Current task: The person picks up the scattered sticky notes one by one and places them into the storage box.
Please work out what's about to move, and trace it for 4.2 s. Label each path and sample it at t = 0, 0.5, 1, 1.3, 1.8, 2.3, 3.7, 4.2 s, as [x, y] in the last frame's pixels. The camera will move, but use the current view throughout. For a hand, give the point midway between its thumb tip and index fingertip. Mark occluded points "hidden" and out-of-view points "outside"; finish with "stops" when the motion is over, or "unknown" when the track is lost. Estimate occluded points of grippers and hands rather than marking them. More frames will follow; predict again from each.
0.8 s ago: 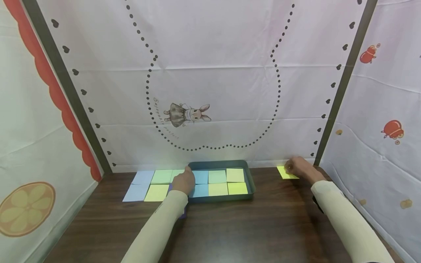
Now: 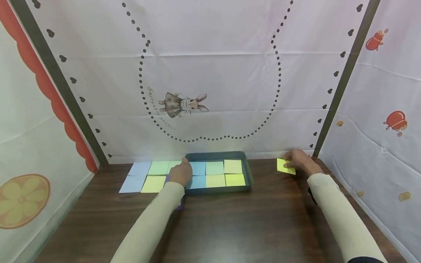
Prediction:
bright yellow sticky note: [286, 167] [285, 166] [286, 167] [285, 167] [273, 160] [257, 150] [236, 176] [235, 178]
right hand: [276, 162] [276, 162] [276, 161] [276, 160] [267, 154] [251, 144] [226, 170] [225, 173]

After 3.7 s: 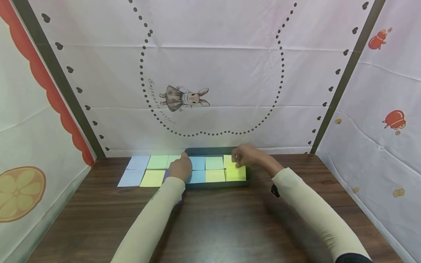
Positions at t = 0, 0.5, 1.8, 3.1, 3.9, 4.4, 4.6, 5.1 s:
left hand: [177, 160] [178, 159] [178, 163] [134, 159] [135, 163] [135, 163] [134, 162] [127, 156]
right hand: [226, 165] [225, 169] [230, 171] [240, 164] stops

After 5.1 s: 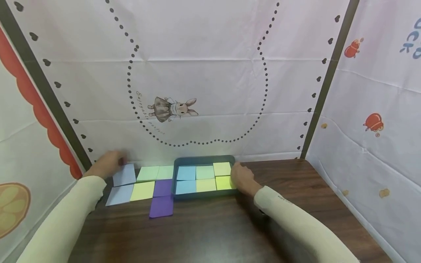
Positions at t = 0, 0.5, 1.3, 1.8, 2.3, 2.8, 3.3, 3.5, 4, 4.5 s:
pale blue sticky note: [124, 175] [129, 168] [167, 161] [183, 166] [186, 179] [187, 184] stops
left hand: [117, 167] [120, 159] [160, 151] [174, 157] [177, 170] [179, 176] stops

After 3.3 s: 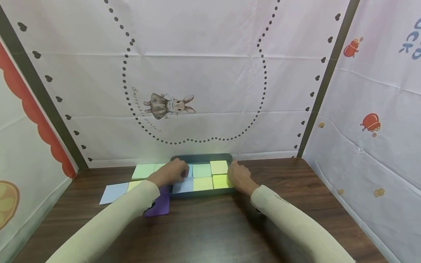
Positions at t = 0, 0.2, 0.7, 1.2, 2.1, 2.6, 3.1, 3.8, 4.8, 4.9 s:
left hand: [177, 179] [177, 178] [178, 177] [176, 177] [165, 163] [140, 163] [117, 178] [108, 186] stops

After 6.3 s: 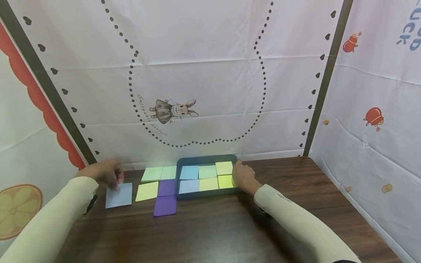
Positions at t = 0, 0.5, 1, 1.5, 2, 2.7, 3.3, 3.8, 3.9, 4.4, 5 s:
pale blue sticky note: [119, 196] [119, 185] [138, 168] [158, 163] [180, 165] [201, 176] [206, 182] [207, 184] stops
left hand: [112, 185] [112, 175] [131, 158] [150, 154] [172, 157] [192, 167] [197, 173] [198, 178] stops

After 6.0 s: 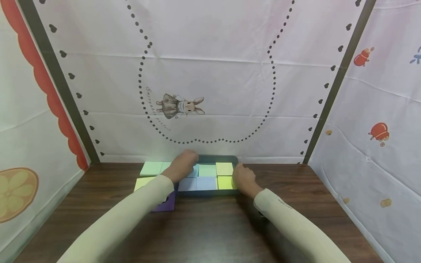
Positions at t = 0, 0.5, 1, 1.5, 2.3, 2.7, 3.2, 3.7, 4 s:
pale green sticky note: [151, 169] [151, 169] [151, 169] [151, 169] [152, 169] [151, 169] [149, 168] [150, 166] [157, 159]
left hand: [186, 164] [167, 155] [156, 160] [148, 163] [147, 165] [144, 165] [143, 161] [143, 159] [150, 152]

